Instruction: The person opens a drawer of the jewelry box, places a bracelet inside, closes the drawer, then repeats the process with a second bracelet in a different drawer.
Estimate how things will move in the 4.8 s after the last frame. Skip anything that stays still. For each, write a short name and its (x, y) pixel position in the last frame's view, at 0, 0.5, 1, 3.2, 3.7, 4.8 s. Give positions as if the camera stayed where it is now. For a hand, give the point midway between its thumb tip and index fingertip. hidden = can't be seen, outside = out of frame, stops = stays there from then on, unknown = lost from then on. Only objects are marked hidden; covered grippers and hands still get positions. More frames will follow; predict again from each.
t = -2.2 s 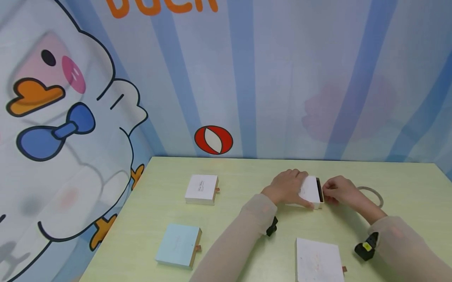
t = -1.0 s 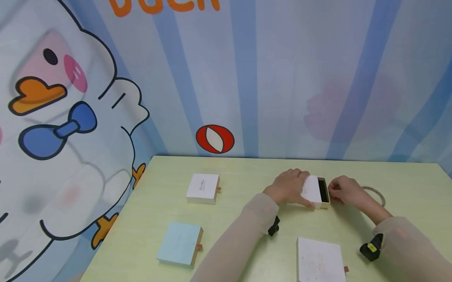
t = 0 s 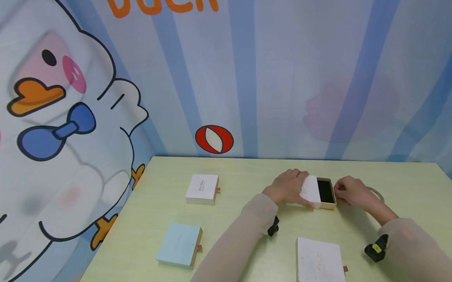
right hand: (326, 190) (329, 190) (329, 191) (339, 191) (339, 191) (350, 183)

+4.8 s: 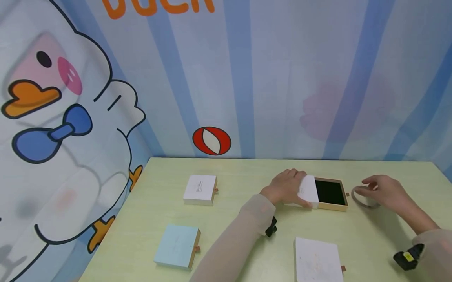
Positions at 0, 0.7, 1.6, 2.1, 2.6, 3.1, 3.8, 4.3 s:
right hand: (348, 183) (353, 187) (351, 191) (351, 191) (354, 190) (356, 187) (352, 186) (348, 186)

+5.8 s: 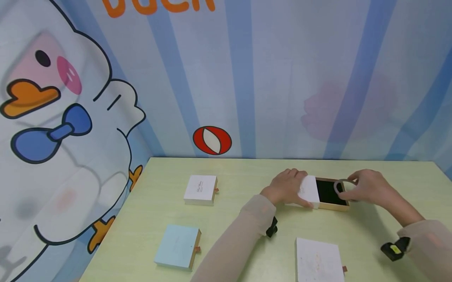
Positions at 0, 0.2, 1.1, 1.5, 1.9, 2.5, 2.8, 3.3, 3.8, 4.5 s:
pale bangle bracelet: (346, 190) (344, 189) (334, 190) (332, 190) (330, 190) stops
right hand: (334, 186) (332, 185) (323, 186) (319, 187) (317, 190) stops

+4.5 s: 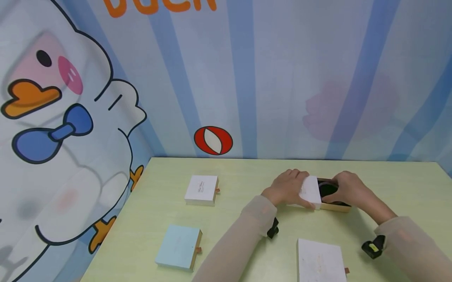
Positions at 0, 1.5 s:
right hand: (317, 192) (339, 185)

